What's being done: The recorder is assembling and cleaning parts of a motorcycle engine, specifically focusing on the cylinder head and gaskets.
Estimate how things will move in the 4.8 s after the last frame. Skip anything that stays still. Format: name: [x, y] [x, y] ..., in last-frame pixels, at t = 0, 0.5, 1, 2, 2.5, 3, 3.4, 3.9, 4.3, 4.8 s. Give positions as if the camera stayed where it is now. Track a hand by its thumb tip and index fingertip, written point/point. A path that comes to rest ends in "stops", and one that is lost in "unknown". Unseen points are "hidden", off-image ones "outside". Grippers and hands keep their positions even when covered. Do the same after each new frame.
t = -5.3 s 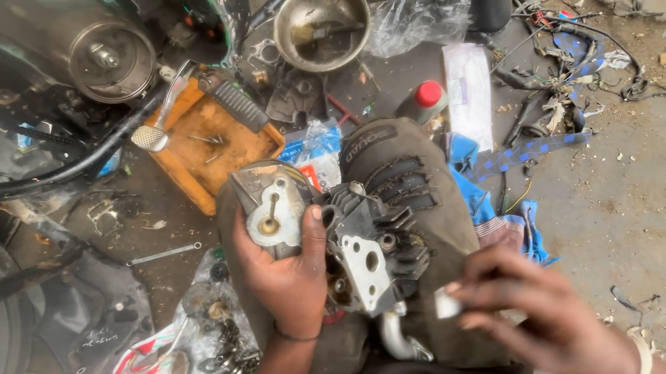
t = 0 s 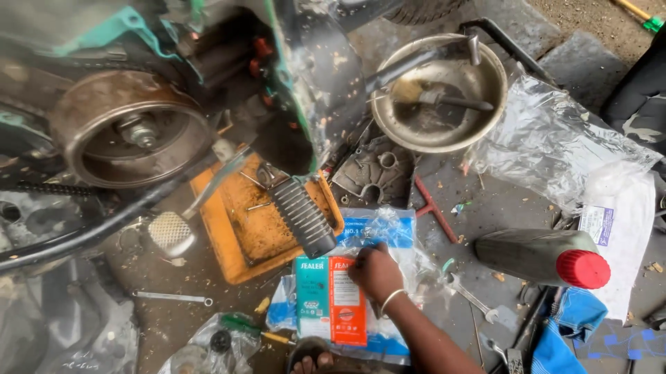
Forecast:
metal cylinder head side cover: hidden [424, 290] [523, 335] hidden hidden hidden hidden hidden hidden hidden
orange and teal gasket packet: [331, 299] [370, 287] [409, 281] outside outside outside outside outside outside outside
right hand: [354, 269]/[361, 260] [403, 264]/[399, 264] [515, 267]/[493, 262] outside unknown

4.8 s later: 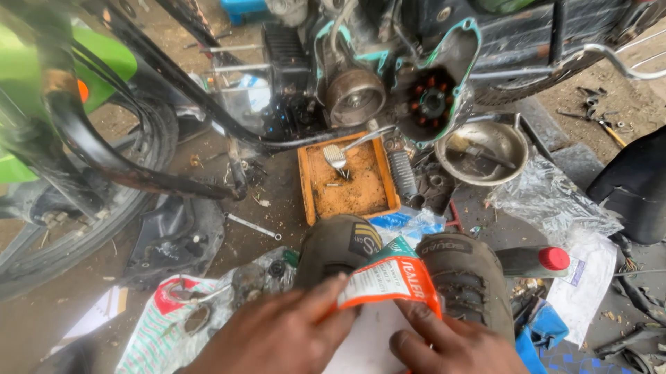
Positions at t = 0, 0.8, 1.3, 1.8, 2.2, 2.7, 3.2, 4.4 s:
orange and teal gasket packet: [387, 303] [375, 307] [373, 299] [384, 280] [385, 248] [388, 245] [331, 232] [292, 265]
grey metal gasket with holes: hidden hidden hidden hidden hidden hidden [417, 213] [400, 287]
left hand: [325, 339]/[337, 304] [324, 333]/[313, 313] [327, 321]/[320, 309] [339, 298]/[335, 297] [341, 266]/[343, 260] [345, 261]/[347, 254] [295, 255]/[299, 248] [338, 308]/[332, 267]
right hand: [418, 356]/[411, 339] [399, 365]/[395, 336] [397, 353]/[390, 323] [408, 344]/[391, 308] [413, 327]/[387, 283] [416, 323]/[409, 290] [471, 289]/[452, 249] [469, 320]/[453, 301]

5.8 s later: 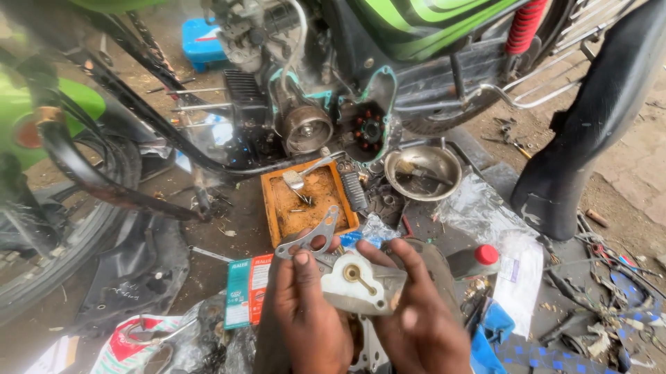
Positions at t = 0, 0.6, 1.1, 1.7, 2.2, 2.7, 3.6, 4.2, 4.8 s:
metal cylinder head side cover: [359, 285] [391, 293] [407, 327] [492, 346] [377, 349] [395, 343] [378, 342] [373, 341] [368, 350]
grey metal gasket with holes: [310, 238] [344, 253] [318, 266] [354, 286] [392, 308] [405, 362] [375, 357] [372, 355] [363, 358]
left hand: [305, 257]/[320, 241] [319, 271]/[335, 243] [307, 267]/[321, 234] [450, 323]/[461, 313] [386, 289]/[370, 297] [392, 342]/[360, 332] [358, 368]/[372, 341] [360, 366]/[366, 338] outside/[346, 326]
right hand: [406, 314]/[389, 244] [431, 299]/[414, 244] [449, 317]/[411, 250] [476, 309]/[443, 284] [517, 340]/[473, 331] [423, 350]/[376, 335] [404, 315]/[372, 299] [412, 325]/[368, 300] [414, 318]/[366, 301]

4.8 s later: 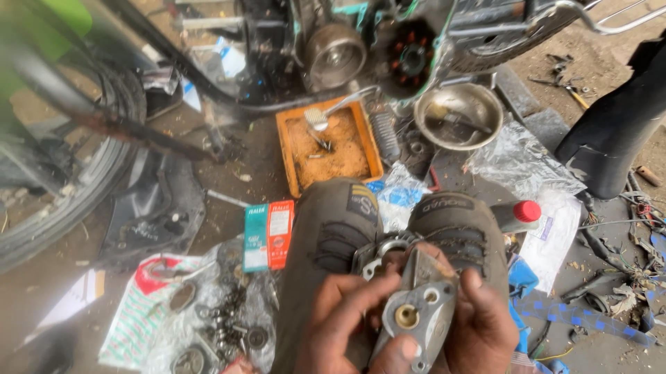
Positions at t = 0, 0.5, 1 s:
metal cylinder head side cover: [418, 310] [404, 317] [404, 324]
grey metal gasket with holes: [416, 320] [404, 329] [407, 334]
left hand: [409, 342]/[392, 283] outside/[346, 309] outside/[366, 313]
right hand: [477, 279]/[415, 256] [442, 283]/[396, 256] [460, 281]/[404, 265]

